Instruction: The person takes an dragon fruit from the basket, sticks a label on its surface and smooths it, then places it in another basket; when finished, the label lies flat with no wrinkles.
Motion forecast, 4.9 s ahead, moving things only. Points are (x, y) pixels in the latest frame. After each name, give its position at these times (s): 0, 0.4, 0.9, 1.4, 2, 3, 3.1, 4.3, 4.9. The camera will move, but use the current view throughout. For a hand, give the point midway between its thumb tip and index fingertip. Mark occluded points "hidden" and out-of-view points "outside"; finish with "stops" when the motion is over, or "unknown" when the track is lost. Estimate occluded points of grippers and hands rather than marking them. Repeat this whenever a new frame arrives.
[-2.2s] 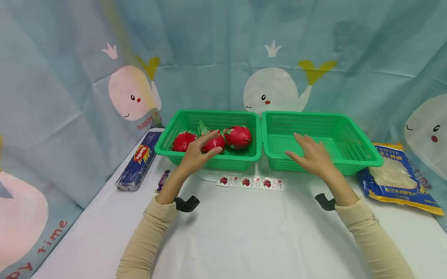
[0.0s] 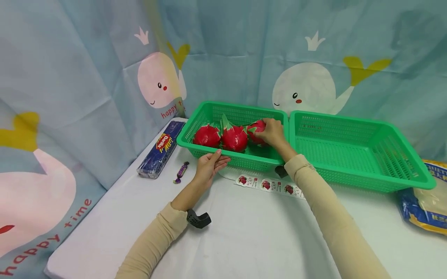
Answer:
red dragon fruit: (258, 133) (263, 124) (291, 167) (285, 227) stops
white fruit label sticker: (247, 181) (247, 181) (247, 181) (247, 181) (247, 181) (260, 190) (263, 191) (274, 186) (295, 185)
white fruit label sticker: (271, 185) (271, 185) (271, 185) (271, 185) (271, 185) (286, 198) (287, 198) stops
white label backing strip: (261, 184) (261, 184) (261, 184) (261, 184) (261, 184) (274, 193) (275, 194) (281, 191) (282, 193)
left hand: (218, 152) (217, 153) (217, 152) (216, 151) (237, 172) (250, 184) (253, 184) (258, 174) (279, 175)
right hand: (254, 127) (259, 119) (293, 163) (285, 220) (289, 191) (290, 194) (285, 189) (277, 182) (294, 179)

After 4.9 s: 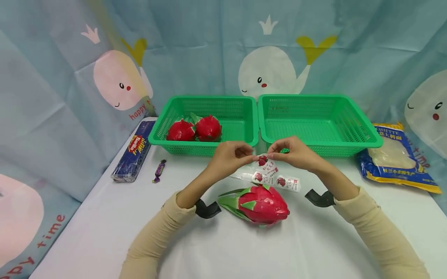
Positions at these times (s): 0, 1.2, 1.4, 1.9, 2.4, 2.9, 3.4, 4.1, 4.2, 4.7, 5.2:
red dragon fruit: (262, 205) (262, 205) (262, 205) (263, 197) (262, 194) (261, 193) (259, 196) (260, 196) (260, 196) (258, 200) (279, 161)
white fruit label sticker: (266, 163) (275, 205) (274, 204) (271, 195) (269, 189) (268, 187) (269, 194) (268, 193) (267, 194) (264, 205) (290, 175)
left hand: (250, 157) (254, 212) (252, 210) (260, 204) (264, 206) (256, 196) (252, 203) (250, 201) (250, 201) (204, 147) (200, 146)
right hand: (265, 158) (278, 199) (279, 194) (274, 199) (272, 198) (272, 194) (262, 189) (275, 203) (263, 192) (246, 195) (273, 152)

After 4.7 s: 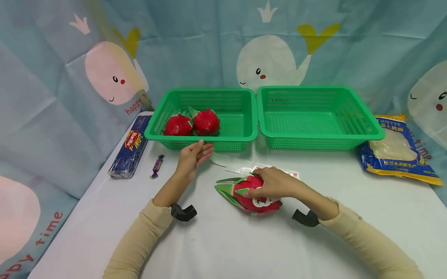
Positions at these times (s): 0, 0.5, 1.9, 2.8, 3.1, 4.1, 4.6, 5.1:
red dragon fruit: (257, 195) (279, 156) (337, 122) stops
red dragon fruit: (206, 122) (206, 122) (206, 122) (206, 122) (207, 122) hidden (252, 186) (254, 186)
white fruit label sticker: (264, 201) (290, 170) (333, 128) (343, 122) stops
left hand: (202, 142) (198, 141) (204, 143) (193, 117) (199, 118) unknown
right hand: (245, 190) (272, 146) (336, 114) (268, 142) (298, 138) (314, 138) (309, 139) (262, 169)

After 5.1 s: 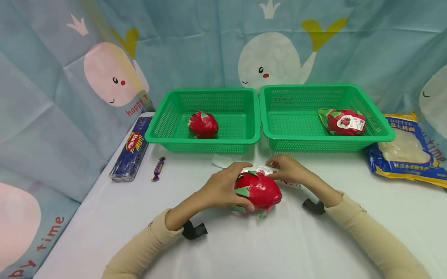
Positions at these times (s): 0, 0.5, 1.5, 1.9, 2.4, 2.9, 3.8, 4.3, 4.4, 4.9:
white fruit label sticker: (265, 170) (265, 165) (277, 159) (265, 160) (269, 190) (268, 190) (263, 185) (263, 187) (263, 188) (266, 194)
white fruit label sticker: (293, 183) (290, 170) (276, 169) stops
white label backing strip: (256, 168) (254, 164) (245, 167) (243, 170) stops
left hand: (249, 184) (242, 156) (234, 159) (254, 157) (251, 190) (249, 193) (259, 203) (253, 201) (255, 203) (239, 184)
right hand: (265, 172) (264, 164) (271, 153) (266, 154) (272, 178) (268, 178) (269, 193) (269, 194) (270, 197) (254, 184)

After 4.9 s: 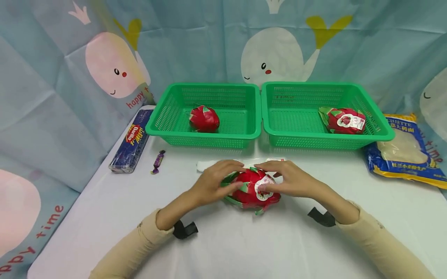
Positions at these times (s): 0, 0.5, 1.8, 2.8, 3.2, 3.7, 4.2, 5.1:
red dragon fruit: (254, 189) (254, 189) (318, 113) (313, 121) stops
red dragon fruit: (205, 119) (205, 119) (205, 119) (205, 119) (205, 119) (205, 119) (215, 119) (254, 189)
white fruit label sticker: (265, 188) (264, 191) (321, 119) stops
left hand: (239, 178) (198, 137) (195, 136) (204, 139) (193, 111) (195, 116) (206, 119) (245, 187)
right hand: (253, 178) (239, 181) (321, 99) (323, 107) (329, 141) (339, 139) stops

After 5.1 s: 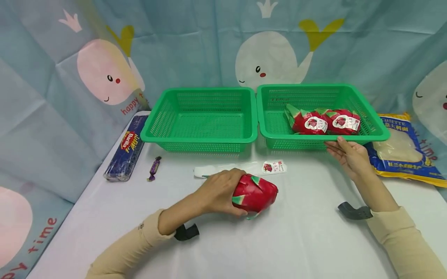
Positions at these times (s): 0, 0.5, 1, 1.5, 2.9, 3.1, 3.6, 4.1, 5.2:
red dragon fruit: (253, 194) (257, 197) (255, 197) (255, 197) (255, 197) (255, 197) (255, 197) (255, 196) (254, 185)
white fruit label sticker: (273, 167) (273, 167) (275, 170) (270, 168) (269, 171) (267, 169) (275, 212) (270, 203) (264, 183)
white label backing strip: (240, 168) (240, 168) (248, 167) (246, 165) (227, 171) stops
left hand: (243, 192) (252, 197) (241, 170) (242, 159) (254, 166) (255, 168) (257, 215) (252, 209) (251, 191)
right hand: (335, 139) (285, 165) (269, 166) (263, 164) (262, 164) (267, 164) (278, 204) (271, 195) (266, 184)

